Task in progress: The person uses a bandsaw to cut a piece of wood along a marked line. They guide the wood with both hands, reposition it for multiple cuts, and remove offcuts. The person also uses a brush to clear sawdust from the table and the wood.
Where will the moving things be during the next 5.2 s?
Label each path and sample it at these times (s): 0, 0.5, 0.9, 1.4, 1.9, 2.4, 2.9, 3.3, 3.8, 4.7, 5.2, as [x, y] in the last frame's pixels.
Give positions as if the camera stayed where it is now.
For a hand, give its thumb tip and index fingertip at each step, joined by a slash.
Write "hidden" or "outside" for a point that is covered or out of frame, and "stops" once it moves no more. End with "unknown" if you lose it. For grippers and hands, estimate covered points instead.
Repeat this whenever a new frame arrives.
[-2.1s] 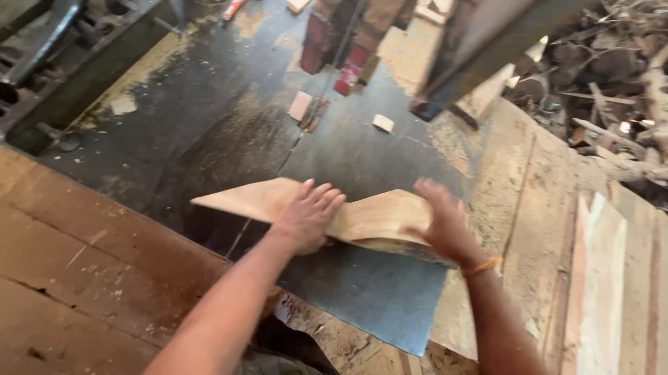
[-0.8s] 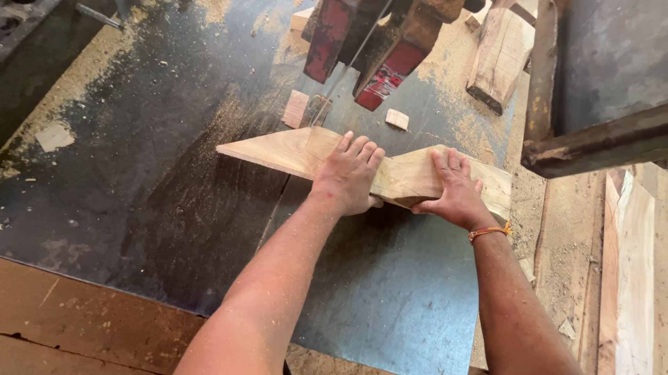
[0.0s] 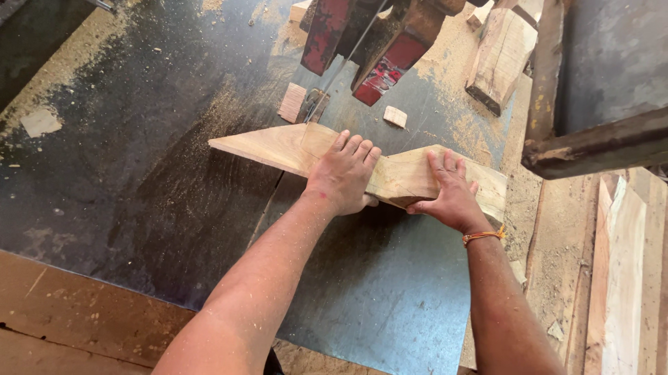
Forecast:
curved pale wooden plank: [381, 174] [372, 162] [375, 161] [380, 161] [382, 159] [384, 152] [386, 148] [392, 144] [395, 142] [388, 140] [386, 168]
left hand: [374, 202]/[374, 146] [366, 196]/[367, 139] [365, 190]/[366, 136] [370, 189]/[371, 132] [370, 183]/[372, 128] [371, 174]/[374, 122] [374, 172]/[378, 112] [386, 177]/[379, 115] [382, 173]/[378, 112] [371, 170]/[370, 109] [367, 199]/[371, 144]
right hand: [408, 216]/[431, 153] [400, 209]/[422, 146] [399, 204]/[423, 142] [404, 202]/[427, 141] [404, 198]/[429, 140] [405, 192]/[432, 134] [402, 187]/[431, 134] [398, 185]/[428, 132] [392, 181]/[421, 135] [396, 179]/[422, 137] [441, 172]/[458, 160]

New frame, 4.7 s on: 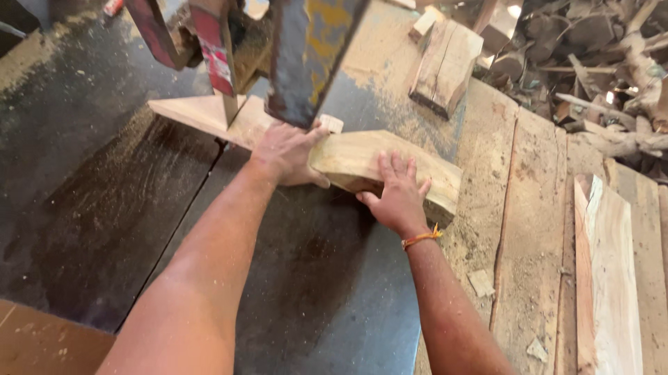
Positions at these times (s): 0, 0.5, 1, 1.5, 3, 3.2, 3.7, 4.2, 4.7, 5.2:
curved pale wooden plank: [344, 158] [345, 187] [315, 251] [291, 280] [274, 267] [275, 266] [276, 264] [275, 262] [278, 253] [279, 246]
left hand: [325, 190]/[322, 129] [324, 221]/[325, 163] [292, 247]/[308, 223] [246, 263]/[285, 226] [253, 253]/[236, 202] [253, 251]/[235, 201] [257, 252]/[239, 200] [262, 250]/[241, 199] [262, 241]/[243, 192] [263, 233]/[244, 186]
right hand: [358, 198]/[382, 153] [405, 188]/[424, 174] [391, 272]/[410, 261] [300, 355]/[333, 324] [283, 368]/[310, 348] [282, 367]/[310, 347] [259, 363]/[303, 335] [227, 366]/[298, 325] [228, 351]/[289, 314] [230, 344]/[286, 307]

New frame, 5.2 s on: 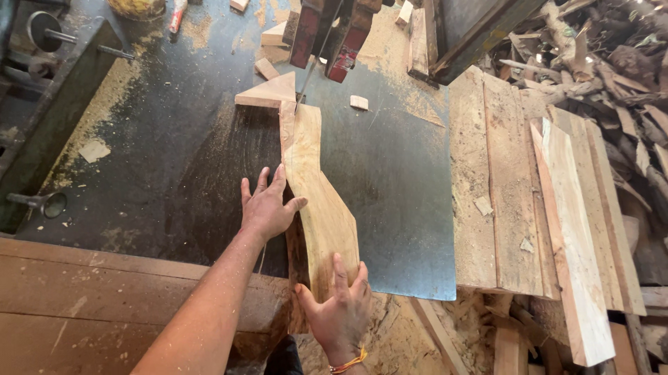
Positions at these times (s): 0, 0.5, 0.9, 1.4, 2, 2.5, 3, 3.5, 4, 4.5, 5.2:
curved pale wooden plank: [320, 208] [321, 201] [320, 199] [318, 196] [318, 190] [319, 185] [315, 186] [315, 179] [313, 170] [311, 165] [304, 164]
left hand: [304, 201]/[278, 167] [310, 210]/[278, 169] [308, 207]/[277, 167] [306, 203]/[276, 165] [306, 197]/[276, 161] [307, 197]/[277, 159] [302, 195]/[275, 160] [305, 208]/[278, 165] [302, 216]/[279, 174] [296, 206]/[278, 171] [282, 204]/[269, 172]
right hand: [300, 289]/[339, 252] [299, 281]/[336, 245] [295, 276]/[333, 244] [295, 272]/[333, 240] [295, 263]/[331, 234] [293, 256]/[331, 231] [286, 255]/[323, 230] [288, 249]/[325, 225] [290, 240]/[324, 214] [283, 229]/[319, 206] [273, 221]/[311, 204]

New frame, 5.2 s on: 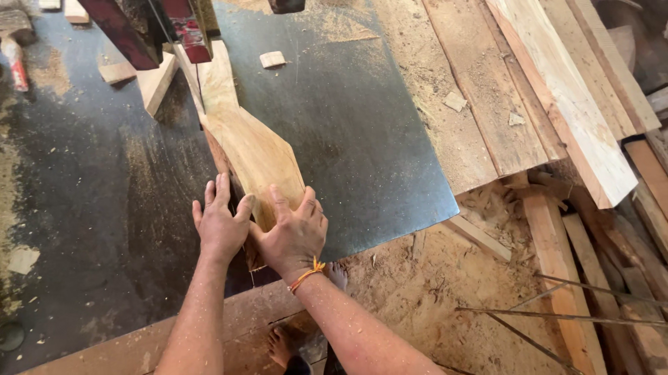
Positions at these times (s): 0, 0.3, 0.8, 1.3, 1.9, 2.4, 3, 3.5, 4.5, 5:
curved pale wooden plank: [249, 149] [248, 146] [246, 145] [245, 139] [243, 137] [241, 132] [241, 125] [237, 122] [235, 116] [235, 114]
left hand: [251, 198]/[223, 173] [247, 197]/[220, 174] [242, 197]/[221, 175] [242, 195]/[220, 175] [233, 202]/[221, 183] [230, 219]/[216, 196] [244, 241]/[216, 192] [246, 240]/[220, 190] [236, 226]/[215, 186] [245, 225]/[224, 190]
right hand: [246, 222]/[276, 186] [245, 221]/[272, 185] [238, 219]/[268, 186] [239, 211]/[266, 179] [236, 212]/[263, 179] [228, 203]/[260, 170] [224, 196]/[260, 164] [244, 192]/[261, 162] [234, 182]/[254, 154] [242, 180]/[257, 153]

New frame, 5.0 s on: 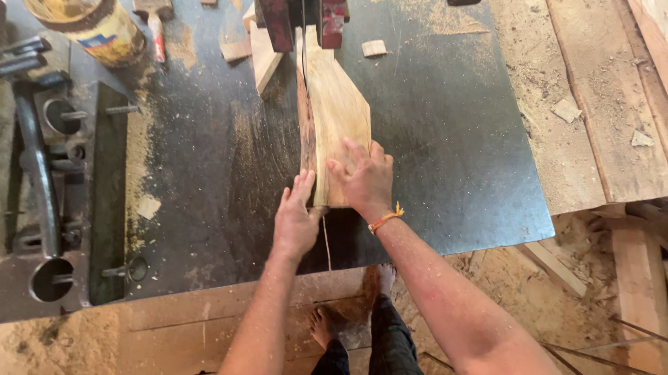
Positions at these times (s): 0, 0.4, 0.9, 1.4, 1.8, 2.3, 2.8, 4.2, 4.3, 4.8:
curved pale wooden plank: [334, 98] [334, 95] [335, 90] [332, 78] [332, 74] [331, 70] [330, 69] [326, 65] [326, 64] [328, 55]
left hand: [324, 207]/[310, 170] [320, 202]/[303, 172] [305, 191]/[304, 171] [305, 177]/[304, 156] [299, 170]/[303, 149] [275, 153]/[299, 121] [269, 144]/[297, 111] [263, 115]/[289, 85] [264, 114]/[289, 84] [257, 119]/[278, 84]
right hand: [329, 163]/[347, 139] [334, 153]/[348, 132] [335, 138]/[347, 121] [339, 128]/[350, 112] [341, 125]/[351, 107] [341, 116]/[348, 99] [340, 103]/[346, 86] [341, 81]/[340, 61] [340, 78]/[340, 59] [338, 71]/[336, 56]

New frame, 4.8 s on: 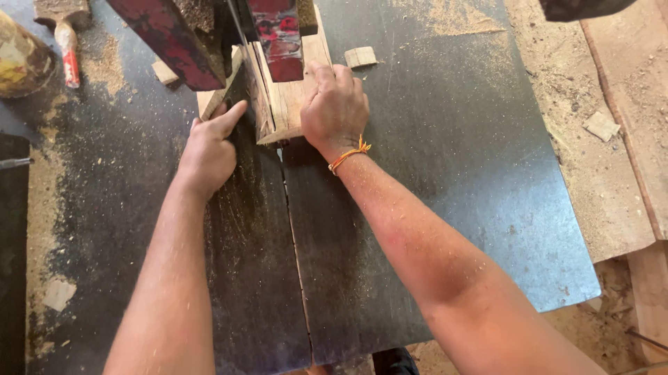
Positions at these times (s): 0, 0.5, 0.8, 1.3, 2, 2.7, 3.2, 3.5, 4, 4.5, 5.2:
curved pale wooden plank: [303, 65] [327, 10] [332, 21] [365, 182] [343, 257] [315, 257] [298, 265] [294, 262] [294, 257] [292, 252] [294, 248]
left hand: [218, 149]/[243, 102] [187, 237]/[199, 191] [210, 238]/[211, 201] [368, 306]/[311, 258] [250, 320]/[260, 249] [222, 234]/[190, 199] [259, 215]/[229, 191] [255, 202]/[226, 176] [254, 190]/[230, 165] stops
right hand: [317, 85]/[313, 65] [316, 58]/[343, 20] [336, 96]/[368, 44] [388, 320]/[390, 285] [442, 272]/[433, 206] [398, 348]/[427, 297] outside/[365, 354] outside/[346, 352] outside/[341, 345] outside/[340, 342] outside/[353, 340]

